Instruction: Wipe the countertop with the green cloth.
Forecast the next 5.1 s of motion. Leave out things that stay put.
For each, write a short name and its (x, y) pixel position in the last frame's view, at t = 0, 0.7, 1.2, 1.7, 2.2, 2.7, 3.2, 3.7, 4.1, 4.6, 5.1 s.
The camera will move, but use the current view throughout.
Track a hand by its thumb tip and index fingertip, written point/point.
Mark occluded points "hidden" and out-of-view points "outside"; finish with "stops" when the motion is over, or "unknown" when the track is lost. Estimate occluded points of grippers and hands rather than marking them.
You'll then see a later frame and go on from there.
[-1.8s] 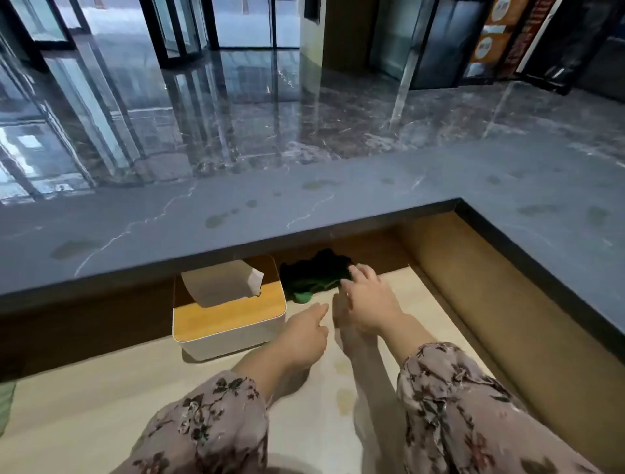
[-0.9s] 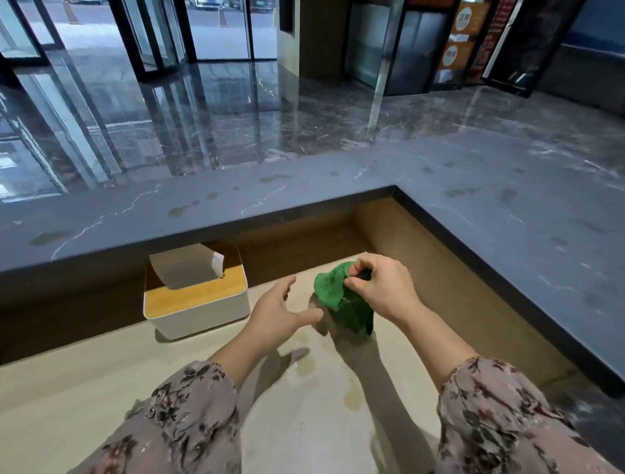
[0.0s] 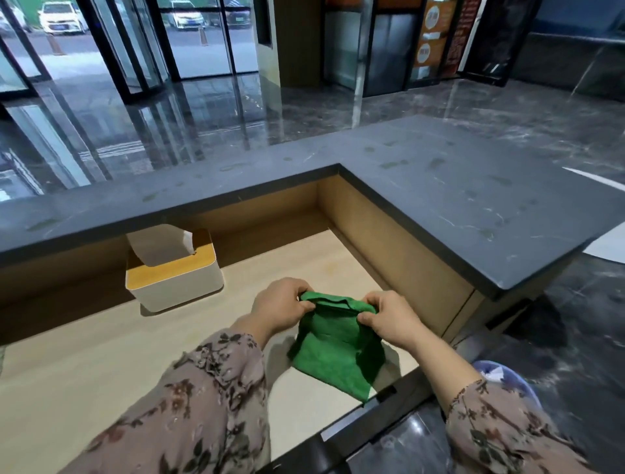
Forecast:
plain green cloth: (338, 342) (328, 359) (330, 337) (266, 346) (294, 333) (315, 277) (264, 320) (354, 283) (277, 353) (359, 331) (218, 416)
left hand: (314, 302)/(315, 301) (281, 343)/(292, 328) (236, 392)/(213, 334) (242, 390)/(225, 320) (243, 389)/(225, 319) (244, 387)/(226, 316) (245, 388)/(226, 315) (246, 388)/(228, 318) (246, 390)/(226, 319) (215, 397)/(193, 324) (120, 451)/(112, 368)
right hand: (359, 317)/(364, 320) (336, 345)/(341, 350) (303, 342)/(303, 314) (250, 336)/(243, 315) (278, 321)/(292, 298) (304, 270)/(309, 253) (243, 316)/(245, 293) (344, 276)/(352, 258) (256, 349)/(264, 325) (348, 320)/(362, 299) (198, 401)/(229, 368)

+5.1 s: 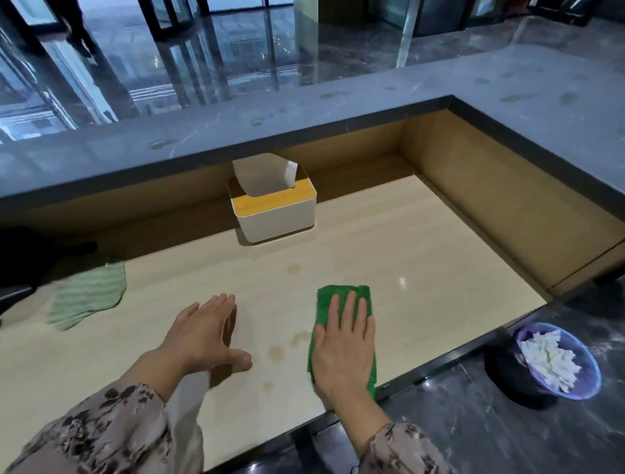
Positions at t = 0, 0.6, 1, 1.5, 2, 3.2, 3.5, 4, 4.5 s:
plain green cloth: (343, 335) (342, 329) (242, 376) (277, 358) (209, 326) (342, 266) (262, 283) (229, 262) (188, 242)
left hand: (260, 355)/(234, 286) (199, 412)/(186, 327) (196, 413)/(158, 326) (164, 440)/(139, 341) (146, 445)/(132, 341) (170, 368)/(158, 292) (168, 368)/(154, 288) (167, 352)/(157, 286) (177, 320)/(156, 258)
right hand: (322, 321)/(340, 296) (318, 316)/(338, 288) (209, 375)/(222, 346) (254, 341)/(280, 311) (182, 330)/(186, 295) (325, 257)/(336, 237) (237, 276)/(252, 250) (208, 258)/(212, 235) (164, 250)/(160, 236)

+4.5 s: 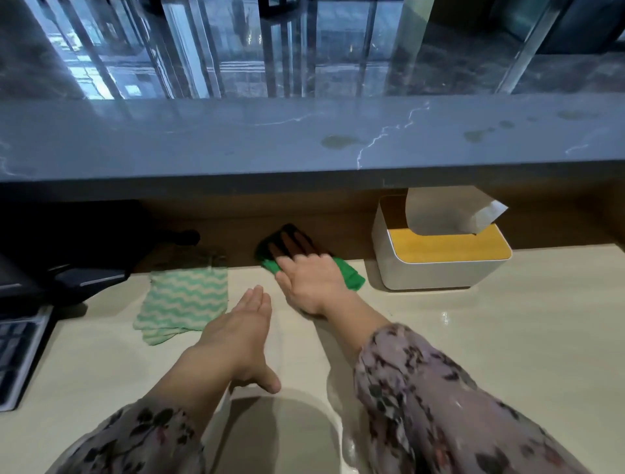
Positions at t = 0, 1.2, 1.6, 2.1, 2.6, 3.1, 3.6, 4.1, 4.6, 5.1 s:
plain green cloth: (305, 264) (542, 381) (508, 370) (603, 339) (591, 340) (586, 338) (583, 339) (445, 306) (462, 238) (427, 269)
white tissue box with yellow wooden lid: (439, 244) (439, 244) (439, 244) (460, 235) (385, 247) (296, 251) stops
left hand: (286, 377)/(269, 278) (286, 386)/(274, 303) (409, 340)/(392, 286) (489, 273)/(488, 217) (391, 259)/(400, 218) (283, 273)/(296, 229) (370, 318)/(380, 289) (373, 367)/(373, 287) (374, 364)/(372, 287) (377, 369)/(369, 302)
right hand: (277, 268)/(272, 245) (514, 368)/(510, 322) (466, 365)/(467, 334) (598, 331)/(567, 289) (561, 320)/(574, 288) (544, 317)/(556, 289) (536, 318)/(550, 288) (417, 309)/(404, 274) (438, 235)/(437, 211) (400, 269)/(396, 242)

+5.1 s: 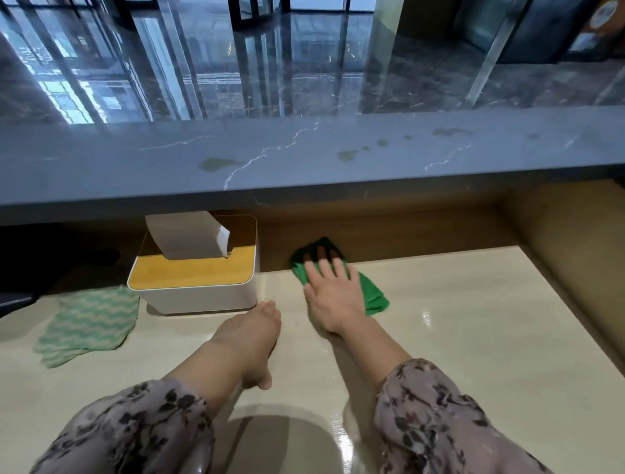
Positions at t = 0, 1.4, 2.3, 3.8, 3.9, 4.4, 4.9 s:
plain green cloth: (335, 279) (497, 242) (535, 296) (419, 392) (434, 387) (548, 385) (333, 367)
left hand: (273, 379)/(277, 313) (361, 345)/(353, 268) (359, 347)/(353, 271) (392, 440)/(372, 337) (387, 440)/(367, 342) (331, 425)/(317, 330) (296, 429)/(293, 339)
right hand: (308, 280)/(308, 254) (476, 235)/(487, 218) (522, 294)/(538, 275) (394, 419)/(393, 382) (421, 420)/(416, 383) (514, 366)/(543, 343) (316, 410)/(304, 355)

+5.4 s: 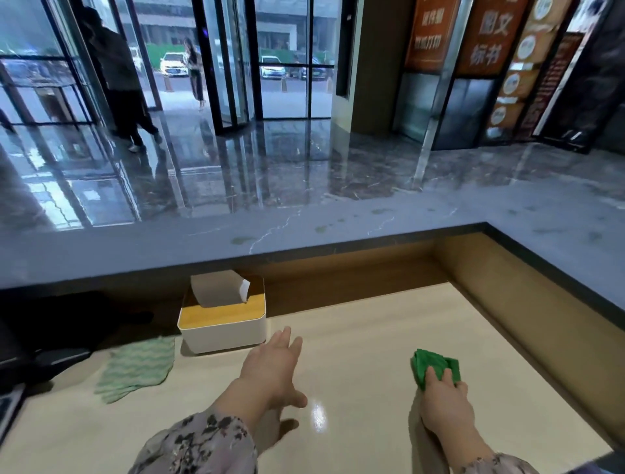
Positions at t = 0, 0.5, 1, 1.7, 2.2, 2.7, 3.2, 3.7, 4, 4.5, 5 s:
plain green cloth: (436, 371) (345, 318) (191, 227) (311, 222) (212, 232) (312, 221) (244, 240) (359, 218) (342, 217) (394, 206) (383, 217)
left hand: (310, 393)/(305, 327) (247, 318)/(235, 262) (200, 278)/(194, 239) (219, 283)/(204, 239) (214, 287)/(205, 239) (216, 290)/(208, 242) (246, 282)/(236, 233) (318, 266)/(310, 228) (319, 263)/(309, 227) (338, 254)/(320, 250) (391, 245)/(365, 222)
right hand: (432, 397)/(434, 371) (348, 310)/(339, 293) (200, 238)/(188, 212) (299, 221)/(302, 210) (206, 228)/(200, 217) (299, 221)/(302, 211) (238, 240)/(237, 224) (357, 214)/(355, 202) (326, 222)/(322, 204) (387, 203)/(386, 192) (374, 219)/(367, 205)

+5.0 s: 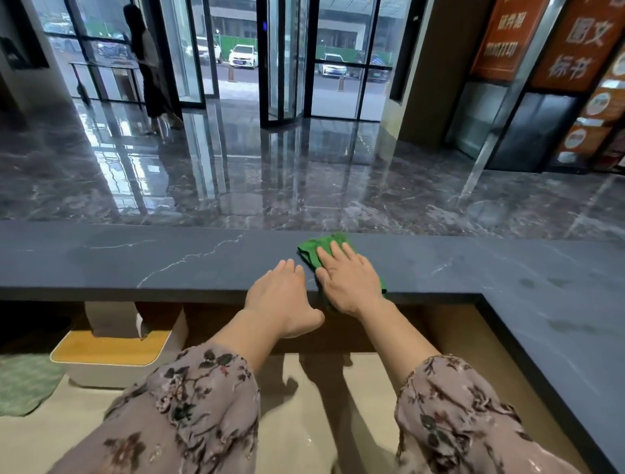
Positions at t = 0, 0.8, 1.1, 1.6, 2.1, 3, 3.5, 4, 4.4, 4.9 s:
plain green cloth: (335, 262) (444, 255) (372, 256) (446, 257) (387, 284) (177, 284) (168, 287) (351, 293) (441, 293) (434, 259)
left hand: (321, 309)/(302, 267) (359, 289)/(340, 266) (346, 294)/(342, 262) (339, 299)/(342, 261) (323, 317)/(328, 266) (120, 321)/(138, 268) (117, 322)/(141, 272) (257, 318)/(274, 272) (369, 312)/(379, 270) (407, 302)/(406, 273)
right hand: (318, 263)/(320, 242) (428, 246)/(434, 229) (359, 256)/(354, 234) (436, 252)/(437, 234) (396, 285)/(375, 261) (174, 295)/(172, 253) (175, 296)/(161, 255) (354, 296)/(346, 256) (431, 277)/(437, 257) (423, 253)/(426, 233)

